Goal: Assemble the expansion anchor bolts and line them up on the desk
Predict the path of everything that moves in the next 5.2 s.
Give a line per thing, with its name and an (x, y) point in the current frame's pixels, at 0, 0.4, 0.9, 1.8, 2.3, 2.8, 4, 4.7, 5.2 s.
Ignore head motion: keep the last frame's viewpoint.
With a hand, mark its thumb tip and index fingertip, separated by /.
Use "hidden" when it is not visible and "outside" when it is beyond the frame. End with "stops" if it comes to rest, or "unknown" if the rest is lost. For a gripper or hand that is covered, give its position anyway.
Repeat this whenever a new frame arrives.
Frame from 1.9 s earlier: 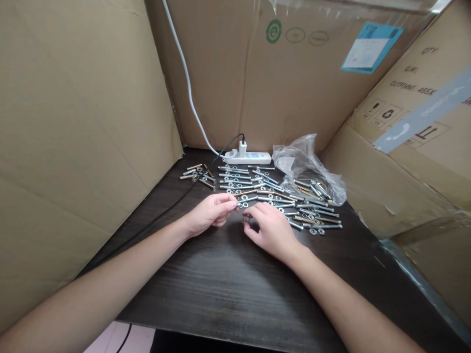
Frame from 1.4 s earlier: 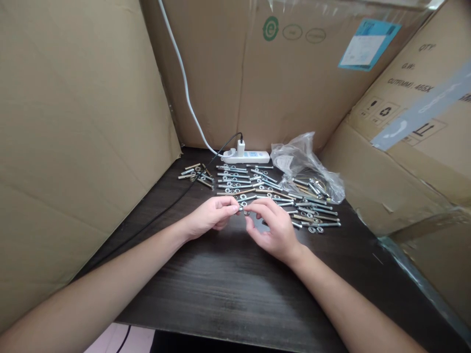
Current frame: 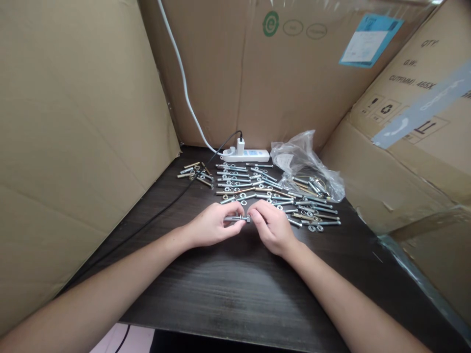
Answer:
right hand: (252, 213)/(250, 220) (249, 219)/(245, 215) (252, 215)/(247, 216) (252, 214)/(247, 218) (251, 219)/(247, 217) (250, 219)/(244, 213) (248, 221)/(247, 218) (249, 215)/(253, 232) (247, 219)/(250, 229)

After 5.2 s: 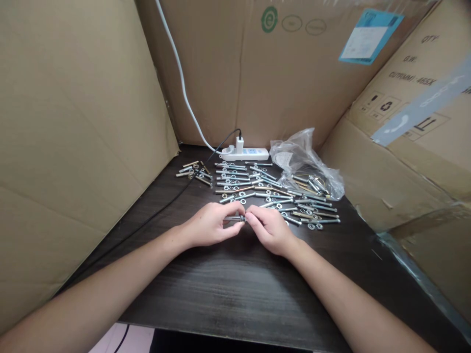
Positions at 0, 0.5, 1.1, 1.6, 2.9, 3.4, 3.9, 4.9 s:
right hand: (246, 217)/(249, 228) (245, 221)/(245, 223) (249, 216)/(247, 218) (247, 215)/(246, 223) (245, 215)/(248, 227) (245, 216)/(245, 224) (244, 217)/(244, 222) (246, 214)/(250, 227)

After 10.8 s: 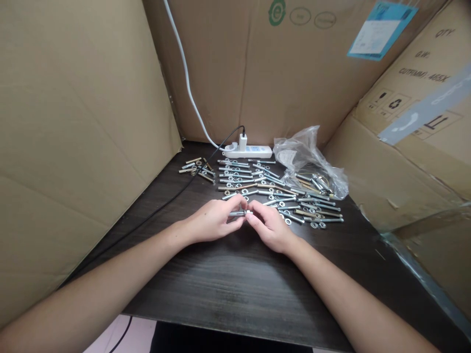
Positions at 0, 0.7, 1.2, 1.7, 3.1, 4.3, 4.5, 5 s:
silver expansion anchor bolt: (238, 214) (238, 214) (251, 205) (255, 202) (311, 177) hidden hidden hidden
left hand: (245, 221)/(247, 213) (246, 221)/(247, 213) (244, 214)/(241, 215) (244, 215)/(244, 216) (235, 212)/(241, 214) (228, 199)/(232, 201) (231, 203)/(235, 204) (231, 205)/(235, 207)
right hand: (246, 216)/(247, 221) (248, 213)/(251, 223) (259, 201)/(259, 207) (249, 209)/(250, 207) (314, 178)/(316, 182) (295, 207)/(295, 210) (293, 216)/(292, 215) (293, 214)/(292, 212)

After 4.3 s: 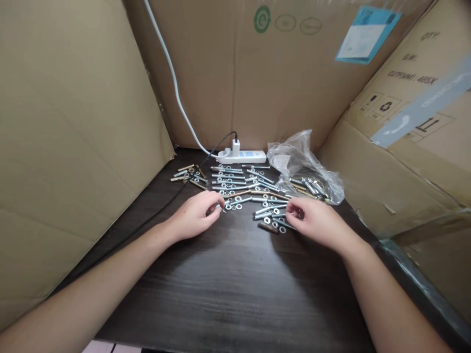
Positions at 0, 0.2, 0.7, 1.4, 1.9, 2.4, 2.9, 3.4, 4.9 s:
metal expansion sleeve: (268, 227) (268, 227) (268, 227) (268, 227) (268, 227) (268, 227) (255, 226) (253, 226) (248, 204)
silver threaded bolt: hidden hidden hidden (301, 197) (286, 225) (290, 237) (274, 228) (273, 227) (262, 214)
left hand: (220, 210)/(224, 211) (223, 214)/(227, 215) (223, 216)/(227, 218) (226, 221)/(231, 221) (227, 221)/(231, 222) (228, 222)/(233, 223) (229, 233)/(248, 228) (231, 236)/(249, 230) (223, 221)/(248, 209)
right hand: (290, 217)/(290, 219) (288, 226)/(287, 224) (288, 224)/(287, 222) (303, 196)/(299, 198) (295, 219)/(287, 223) (295, 226)/(291, 234) (284, 223)/(275, 227) (283, 222)/(274, 227) (266, 211)/(260, 212)

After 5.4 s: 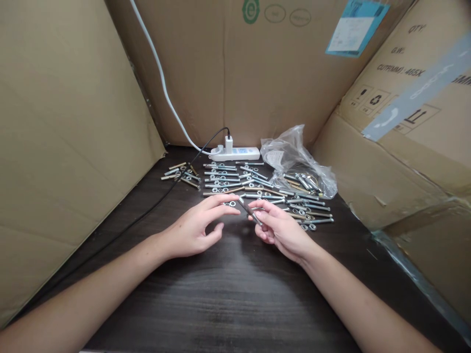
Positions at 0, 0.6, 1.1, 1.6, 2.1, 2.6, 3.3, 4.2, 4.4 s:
metal expansion sleeve: (246, 207) (250, 221) (244, 227) (234, 224) (231, 224) (232, 224) (239, 236) stops
silver threaded bolt: (255, 219) (251, 227) (244, 230) (234, 225) (230, 224) (232, 224) (240, 233) stops
flat silver washer: (277, 224) (277, 224) (277, 224) (277, 225) (277, 225) (266, 219) (249, 214) (250, 212) hidden
left hand: (220, 224)/(242, 217) (227, 237)/(251, 228) (239, 253)/(251, 217) (235, 241)/(246, 210) (230, 240)/(242, 212) (231, 242)/(242, 210) (235, 253)/(251, 215) (237, 251)/(254, 213) (237, 250)/(255, 215)
right hand: (254, 213)/(250, 208) (250, 213)/(241, 220) (239, 222)/(233, 221) (247, 227)/(240, 221) (283, 228)/(278, 225) (269, 216)/(269, 223) (251, 215)/(244, 213) stops

